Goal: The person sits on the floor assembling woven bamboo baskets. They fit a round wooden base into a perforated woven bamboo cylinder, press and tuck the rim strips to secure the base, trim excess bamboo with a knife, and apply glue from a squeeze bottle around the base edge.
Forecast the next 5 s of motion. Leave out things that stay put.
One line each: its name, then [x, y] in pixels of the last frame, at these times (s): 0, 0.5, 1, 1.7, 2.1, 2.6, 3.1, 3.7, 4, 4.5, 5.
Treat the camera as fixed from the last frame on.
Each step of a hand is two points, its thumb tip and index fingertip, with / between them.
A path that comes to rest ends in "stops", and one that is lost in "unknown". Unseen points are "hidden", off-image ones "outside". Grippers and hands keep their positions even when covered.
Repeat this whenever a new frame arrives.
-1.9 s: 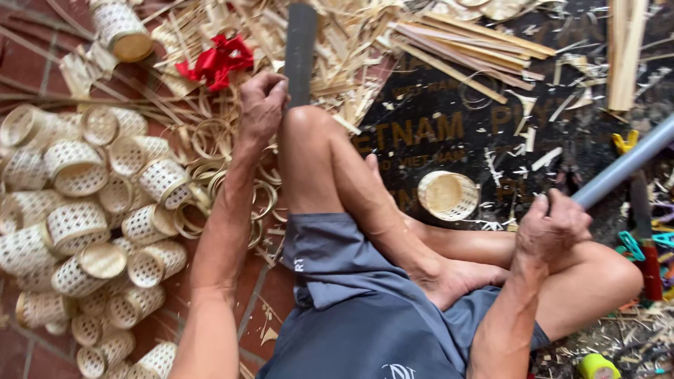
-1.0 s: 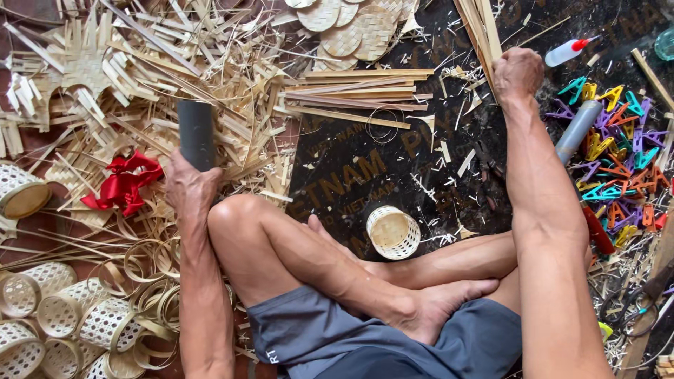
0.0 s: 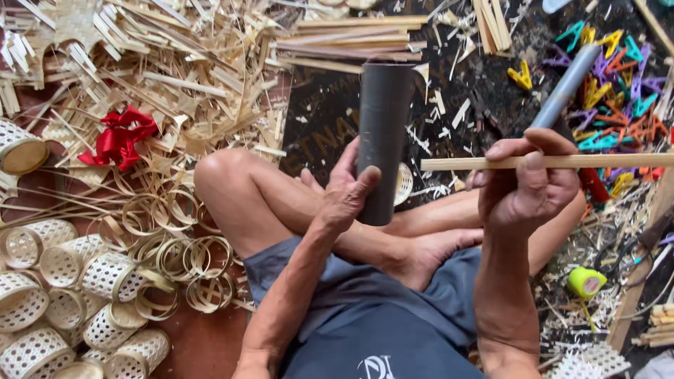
wide dark gray pipe: [382, 142] [414, 174] [427, 264] [173, 113] [151, 122] stops
narrow gray pipe: [560, 97] [560, 97] [560, 97] [533, 108] [498, 106] [384, 147] [411, 183] [400, 204] [438, 300] [390, 199] [439, 238]
flat bamboo strip: [553, 161] [525, 243] [383, 311] [521, 141] [494, 171] [513, 194] [499, 247] [442, 234] [446, 316] [431, 200] [439, 240]
left hand: [373, 173]/[373, 135] [394, 198]/[401, 175] [372, 271]/[426, 274] [200, 116]/[164, 109] [324, 118]/[341, 109] [370, 173]/[397, 156] [390, 214]/[430, 220] [407, 216]/[413, 185] [443, 315]/[453, 318] [421, 213]/[433, 176] [424, 255]/[433, 232]
right hand: [539, 157]/[533, 136] [505, 231]/[490, 219] [479, 224]/[445, 201] [551, 98]/[565, 102] [525, 123]/[522, 104] [612, 206]/[591, 204] [622, 244]/[597, 242] [509, 313]/[498, 272] [540, 286]/[506, 281] [490, 234]/[470, 241] [463, 262]/[481, 224]

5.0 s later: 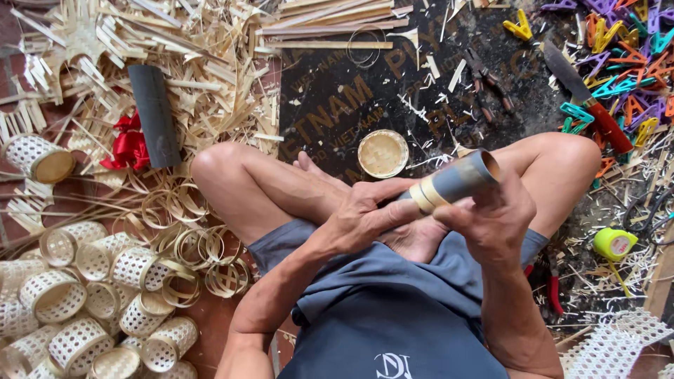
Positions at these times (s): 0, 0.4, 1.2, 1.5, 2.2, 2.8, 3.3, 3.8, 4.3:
narrow gray pipe: [427, 194] [422, 258] [213, 62] [252, 92] stops
flat bamboo strip: [425, 195] [413, 261] [429, 140] [407, 129] [351, 148] [354, 163] [310, 166] [305, 168] [345, 188]
dark cutting pliers: [484, 84] [484, 84] [484, 84] [484, 84] [495, 71] [389, 175] [376, 204] [373, 205] [416, 195]
left hand: [408, 210]/[421, 188] [396, 253]/[412, 250] [237, 39]/[218, 50] [276, 42]/[283, 50] [344, 156]/[351, 149] [356, 165]/[358, 165] [348, 186]/[347, 186] [343, 188]/[343, 188] [284, 169]/[282, 165]
right hand: [450, 214]/[470, 174] [421, 269]/[419, 219] [407, 162]/[405, 157] [386, 152]/[397, 151] [487, 82]/[493, 88] [404, 191]/[400, 184] [395, 235]/[394, 224] [385, 235]/[388, 227] [410, 212]/[413, 204]

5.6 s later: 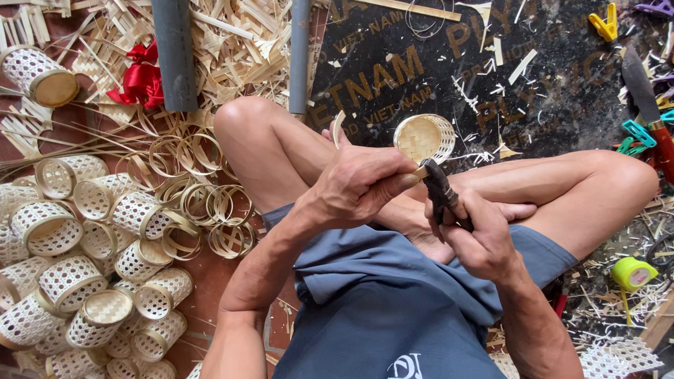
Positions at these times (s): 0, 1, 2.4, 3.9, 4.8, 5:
flat bamboo strip: [339, 128] [322, 148] [357, 145] [466, 114] [438, 100] [439, 101]
dark cutting pliers: [443, 194] [429, 188] [565, 88] stops
left hand: [415, 180]/[412, 173] [407, 172]/[402, 165] [234, 133]/[277, 152] [408, 171]/[421, 154] [442, 153]/[448, 136] [441, 154]/[446, 137]
right hand: [452, 228]/[455, 221] [439, 216]/[443, 205] [534, 102]/[544, 95] [487, 153]/[472, 134] [463, 158]/[456, 143] [464, 160]/[456, 145]

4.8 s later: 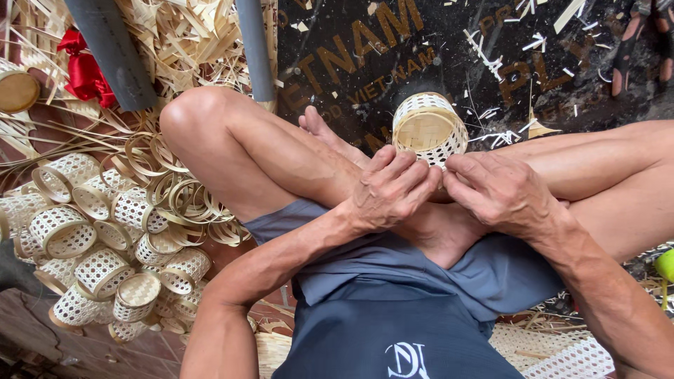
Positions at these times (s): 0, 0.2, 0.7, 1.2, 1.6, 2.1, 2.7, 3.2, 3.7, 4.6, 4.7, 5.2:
flat bamboo strip: [427, 109] [429, 110] [429, 112] [420, 114] [421, 114] [423, 110] [402, 186] [374, 229] [366, 252] [373, 221] [378, 218] [375, 227]
small woven bamboo basket: [429, 131] [428, 130] [426, 130] [422, 128] [423, 128] [425, 131] [414, 193] [397, 219] [398, 231] [394, 219] stops
left hand: [429, 185]/[436, 166] [429, 185]/[434, 164] [423, 178]/[424, 170] [403, 176]/[398, 172] [401, 176]/[393, 174] [398, 181]/[405, 168] [376, 247]/[396, 246] [366, 293]/[385, 289] [360, 312]/[374, 302] [357, 285]/[376, 278] [357, 284]/[373, 276] [348, 279]/[358, 262]
right hand: [459, 187]/[449, 171] [460, 189]/[449, 172] [461, 189]/[451, 173] [422, 176]/[421, 164] [430, 180]/[425, 170] [437, 181]/[437, 174] [424, 257]/[419, 246] [403, 241]/[412, 241] [381, 264]/[386, 246] [390, 287]/[385, 275] [394, 285]/[386, 274] [401, 274]/[396, 266]

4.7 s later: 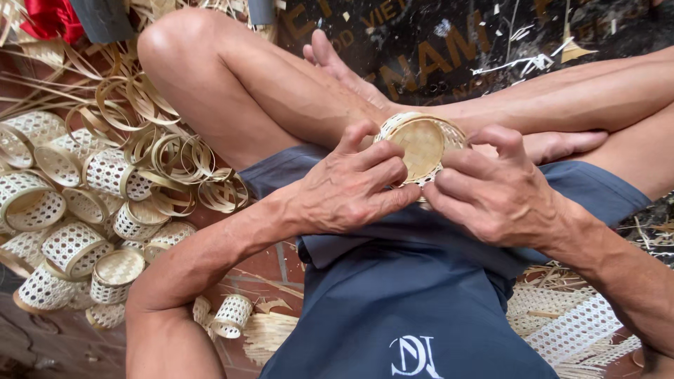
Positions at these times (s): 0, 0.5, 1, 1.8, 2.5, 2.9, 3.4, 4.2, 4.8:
flat bamboo strip: [421, 117] [415, 133] [407, 141] [414, 124] [412, 131] [425, 143] [431, 149] [435, 159] [423, 217]
small woven bamboo basket: [419, 151] [413, 140] [406, 135] [414, 131] [410, 138] [411, 141] [429, 167] [434, 176] [424, 220]
left hand: [395, 202]/[417, 187] [384, 195]/[399, 170] [382, 190]/[388, 172] [391, 185]/[393, 171] [388, 208]/[383, 186] [376, 209]/[398, 190] [428, 191]/[426, 135] [421, 186]/[428, 146] [402, 252]/[431, 190]
right hand: [439, 201]/[430, 186] [444, 191]/[441, 178] [431, 179]/[438, 176] [442, 177]/[444, 167] [438, 205]/[419, 176] [407, 213]/[408, 197] [393, 213]/[404, 200] [390, 211]/[381, 192] [399, 272]/[398, 246]

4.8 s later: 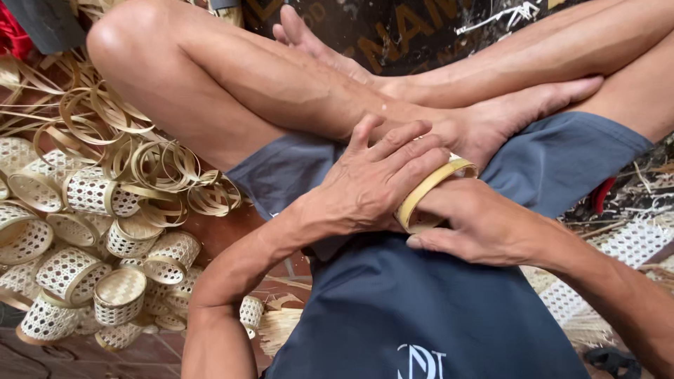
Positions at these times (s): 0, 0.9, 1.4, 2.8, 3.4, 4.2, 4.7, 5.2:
flat bamboo strip: [430, 184] [414, 194] [405, 194] [404, 198] [414, 193] [409, 144] [403, 119] [404, 123]
small woven bamboo basket: [432, 187] [417, 194] [408, 195] [411, 196] [406, 187] [406, 166] [405, 144] [405, 143]
left hand: [412, 224]/[435, 154] [422, 245]/[430, 169] [422, 239]/[411, 172] [408, 224]/[409, 168] [405, 201]/[414, 172] [406, 212]/[392, 175] [406, 194]/[411, 172] [401, 197]/[409, 177]
right hand: [412, 245]/[407, 218] [404, 226]/[396, 194] [391, 228]/[380, 195] [392, 250]/[397, 231] [389, 244]/[389, 227] [399, 225]/[387, 194] [432, 181]/[421, 165] [439, 186]/[424, 171]

